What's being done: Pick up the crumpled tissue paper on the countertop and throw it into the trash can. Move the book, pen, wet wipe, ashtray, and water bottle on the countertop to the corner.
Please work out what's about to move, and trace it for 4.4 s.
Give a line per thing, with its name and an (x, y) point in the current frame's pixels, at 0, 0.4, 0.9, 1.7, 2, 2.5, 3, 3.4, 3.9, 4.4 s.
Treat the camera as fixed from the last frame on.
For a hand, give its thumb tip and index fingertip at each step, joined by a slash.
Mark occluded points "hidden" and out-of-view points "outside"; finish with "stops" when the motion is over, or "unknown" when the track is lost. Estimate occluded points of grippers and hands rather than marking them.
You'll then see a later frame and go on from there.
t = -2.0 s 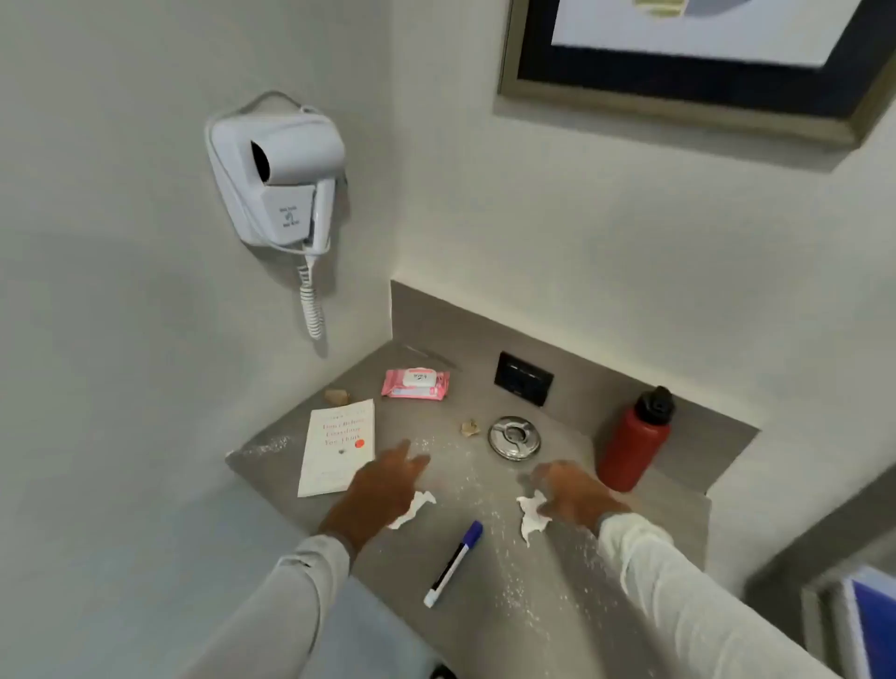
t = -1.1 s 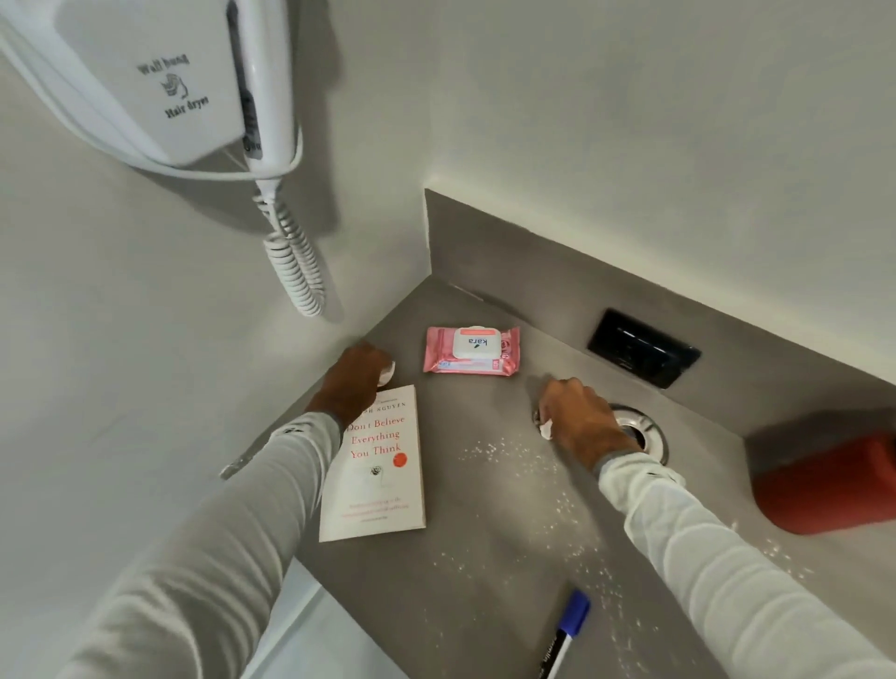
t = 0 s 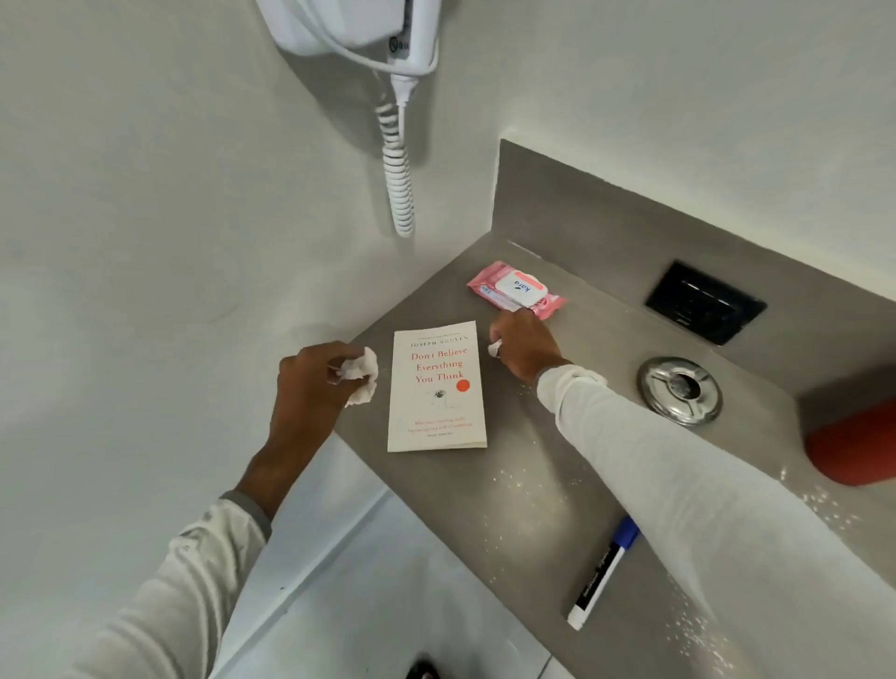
crumpled white tissue: (360, 374) (560, 513) outside outside hidden hidden hidden hidden hidden hidden
crumpled white tissue: (494, 347) (646, 458) outside outside hidden hidden hidden hidden hidden hidden
white paperback book: (437, 386) (437, 386) (437, 386) (437, 386) (437, 386) (437, 386) (437, 385) (461, 338) (465, 294) (464, 293)
marker pen with blue cap: (603, 571) (603, 571) (603, 571) (603, 571) (603, 571) (603, 571) (628, 510) (705, 402) (633, 311) (606, 275)
pink wet wipe pack: (517, 290) (517, 290) (517, 290) (517, 290) (517, 290) (517, 290) (517, 290) (517, 290) (538, 258) (532, 248)
round steel ashtray: (679, 389) (679, 389) (679, 389) (679, 389) (679, 389) (679, 389) (679, 389) (656, 371) (586, 310) (566, 295)
left hand: (358, 375)/(367, 379) (559, 496)/(563, 508) outside outside outside outside/(544, 613) (486, 428)/(459, 392) (502, 382)/(472, 350) (482, 327)/(474, 299) (496, 283)/(483, 269)
right hand: (502, 345)/(503, 345) (638, 447)/(641, 453) outside outside outside outside/(701, 645) (624, 511)/(627, 502) (691, 388)/(692, 396) (618, 328)/(624, 327) (598, 312)/(604, 318)

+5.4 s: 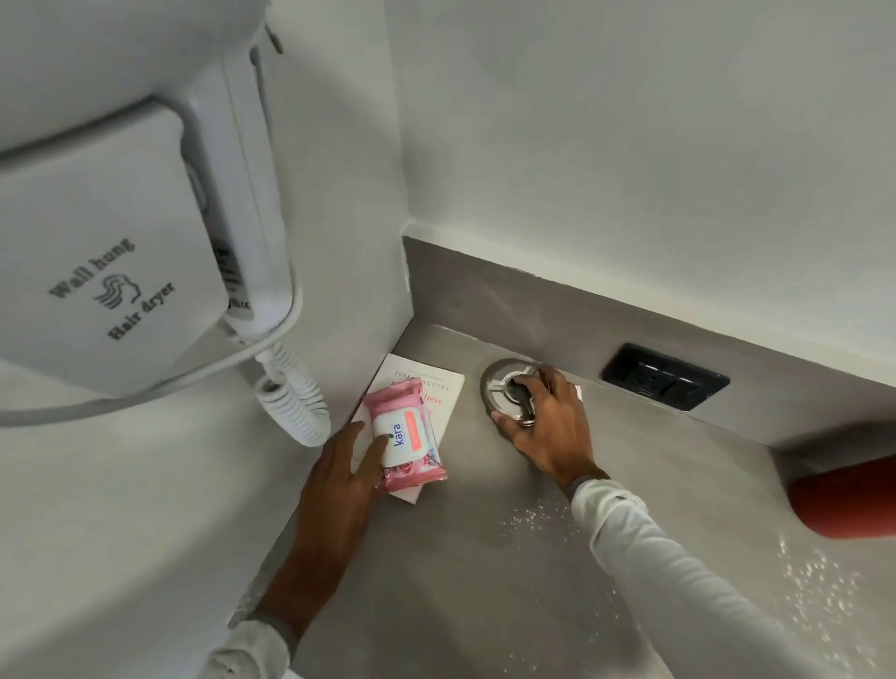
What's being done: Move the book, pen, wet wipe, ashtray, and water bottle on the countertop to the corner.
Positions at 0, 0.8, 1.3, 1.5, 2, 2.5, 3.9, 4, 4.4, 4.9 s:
white paperback book: (424, 399) (438, 381) (452, 386) (452, 373) (438, 401) stops
marker pen with blue cap: (578, 396) (578, 396) (578, 396) (578, 396) (506, 406) (540, 388) (469, 389) stops
pink wet wipe pack: (403, 434) (436, 403) (415, 402) stops
round steel ashtray: (514, 392) (476, 366) (439, 347) (427, 341) stops
red water bottle: (847, 500) (847, 500) (847, 500) (847, 500) (847, 500) (847, 500) (520, 331) stops
left hand: (368, 494)/(374, 448) (427, 442)/(392, 384) (432, 452)/(381, 398) (427, 446)/(385, 394) (424, 444)/(376, 396) (562, 440)/(538, 383) (451, 422)/(424, 386) (451, 423)/(423, 387) (546, 472)/(512, 420) outside
right hand: (497, 417)/(518, 386) (464, 404)/(486, 350) (474, 392)/(479, 363) (487, 381)/(489, 349) (505, 399)/(514, 395) (722, 516)/(782, 547) (490, 380)/(520, 356) (493, 384)/(519, 365) (613, 468)/(655, 429) outside

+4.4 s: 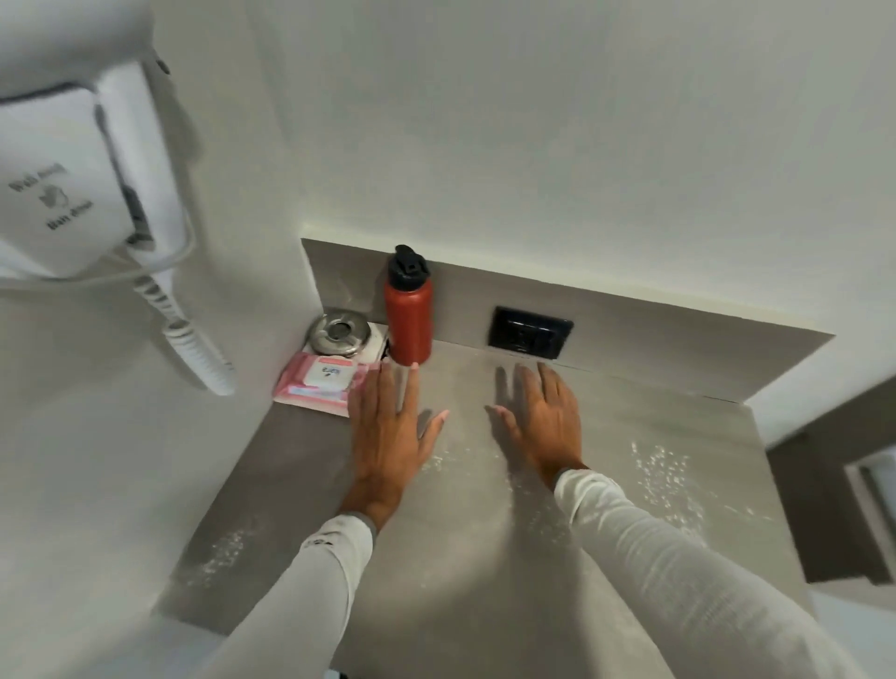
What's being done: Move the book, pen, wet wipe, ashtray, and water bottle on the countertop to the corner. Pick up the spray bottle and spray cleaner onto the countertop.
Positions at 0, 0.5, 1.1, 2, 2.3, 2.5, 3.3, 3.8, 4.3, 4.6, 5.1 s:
clear spray bottle: hidden outside outside outside outside outside outside (486, 660) (852, 670) outside outside
left hand: (440, 410)/(410, 377) (794, 497)/(748, 443) outside outside outside outside outside outside (591, 644)/(495, 585) (762, 654)/(681, 571) outside
right hand: (496, 403)/(526, 369) (848, 483)/(859, 451) outside outside outside outside outside (459, 626)/(428, 588) (738, 633)/(718, 588) outside outside

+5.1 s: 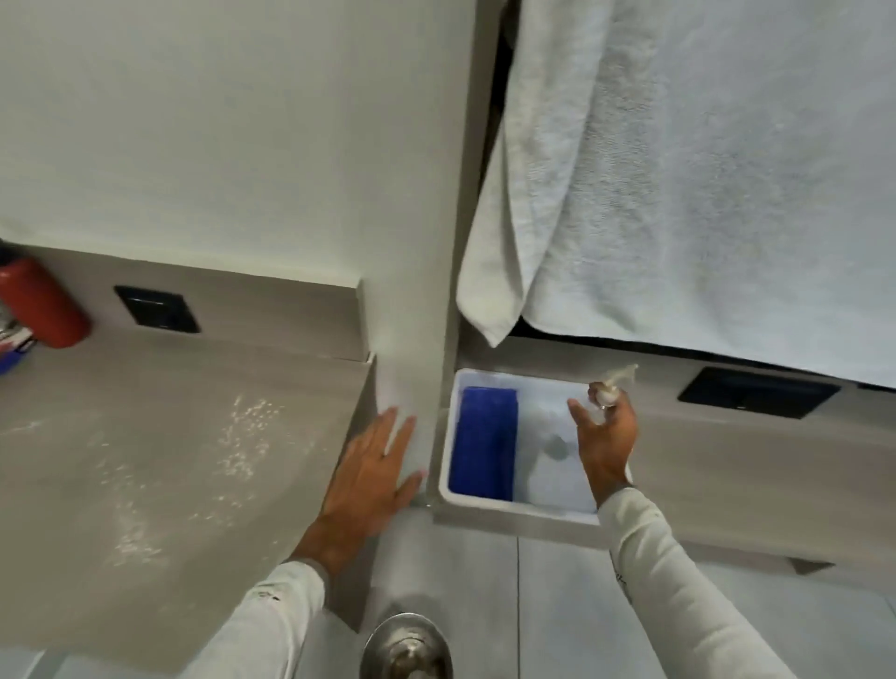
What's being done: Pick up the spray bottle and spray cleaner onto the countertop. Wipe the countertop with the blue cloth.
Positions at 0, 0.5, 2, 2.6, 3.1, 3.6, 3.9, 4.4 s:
clear spray bottle: (605, 406) (598, 392) (502, 439) hidden hidden hidden hidden hidden
blue cloth: (484, 442) (484, 442) (206, 596) (308, 406) (248, 463) (129, 558) (130, 557) (81, 500)
left hand: (429, 468)/(410, 416) (498, 493)/(460, 437) (92, 643)/(67, 615) (90, 622)/(70, 585) (70, 617)/(62, 574) (28, 516)/(13, 482) (208, 509)/(163, 500) (73, 529)/(78, 473)
right hand: (571, 405)/(589, 393) (570, 407)/(595, 390) (178, 643)/(186, 579) (286, 424)/(294, 390) (260, 481)/(240, 458) (105, 573)/(80, 558) (240, 388)/(243, 395) (203, 410)/(224, 391)

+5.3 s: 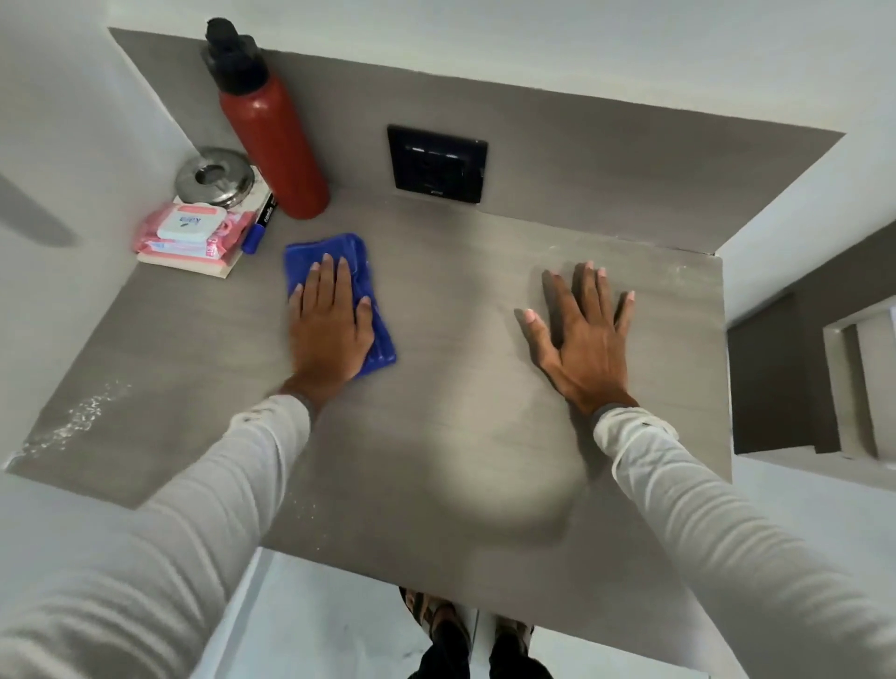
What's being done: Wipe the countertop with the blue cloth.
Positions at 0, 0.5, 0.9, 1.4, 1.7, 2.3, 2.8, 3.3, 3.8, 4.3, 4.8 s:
blue cloth: (336, 301) (458, 440) (543, 469) (248, 355) (302, 476) (90, 390) (268, 431) (201, 376) (82, 434) (177, 480) (85, 437)
left hand: (359, 301)/(336, 264) (446, 442)/(461, 399) (608, 501)/(593, 439) (284, 363)/(258, 327) (342, 521)/(333, 462) (104, 416)/(102, 368) (311, 440)/(287, 392) outside outside outside outside
right hand: (532, 314)/(559, 274) (561, 309)/(574, 273) (567, 286)/(576, 255) (433, 327)/(447, 289) (336, 335)/(352, 294) (325, 313)/(341, 274) (336, 295)/(343, 279) (153, 392)/(181, 338) (29, 499)/(23, 431) (199, 544)/(126, 505) (60, 502)/(28, 454)

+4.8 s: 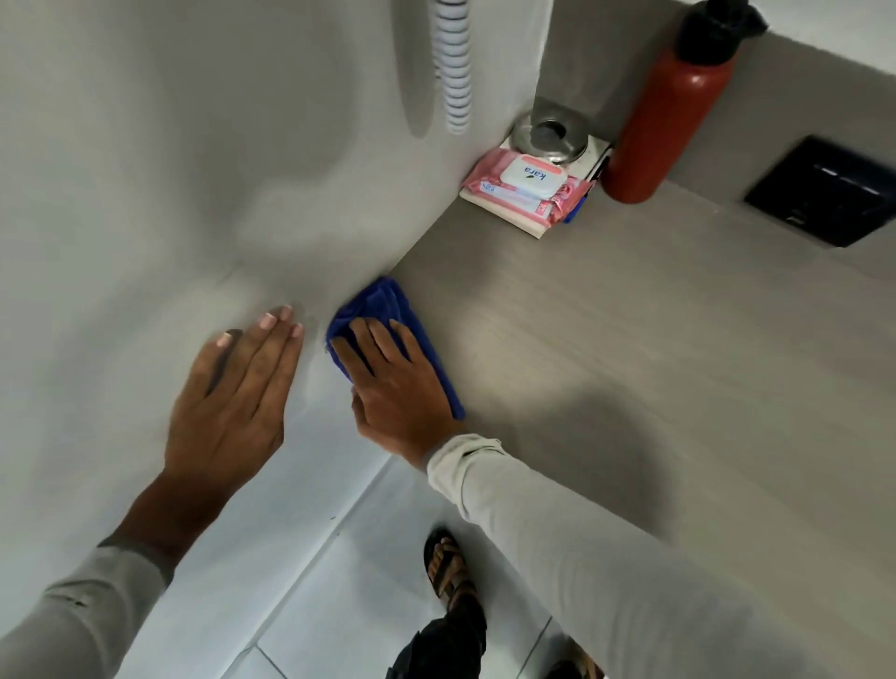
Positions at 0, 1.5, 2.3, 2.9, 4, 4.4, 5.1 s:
blue cloth: (392, 343) outside outside (740, 532) outside outside outside
left hand: (255, 372)/(281, 318) (648, 413)/(649, 356) (723, 466)/(709, 402) (664, 388)/(643, 346) outside outside outside
right hand: (362, 392)/(349, 340) outside outside (694, 565)/(718, 492) outside outside outside

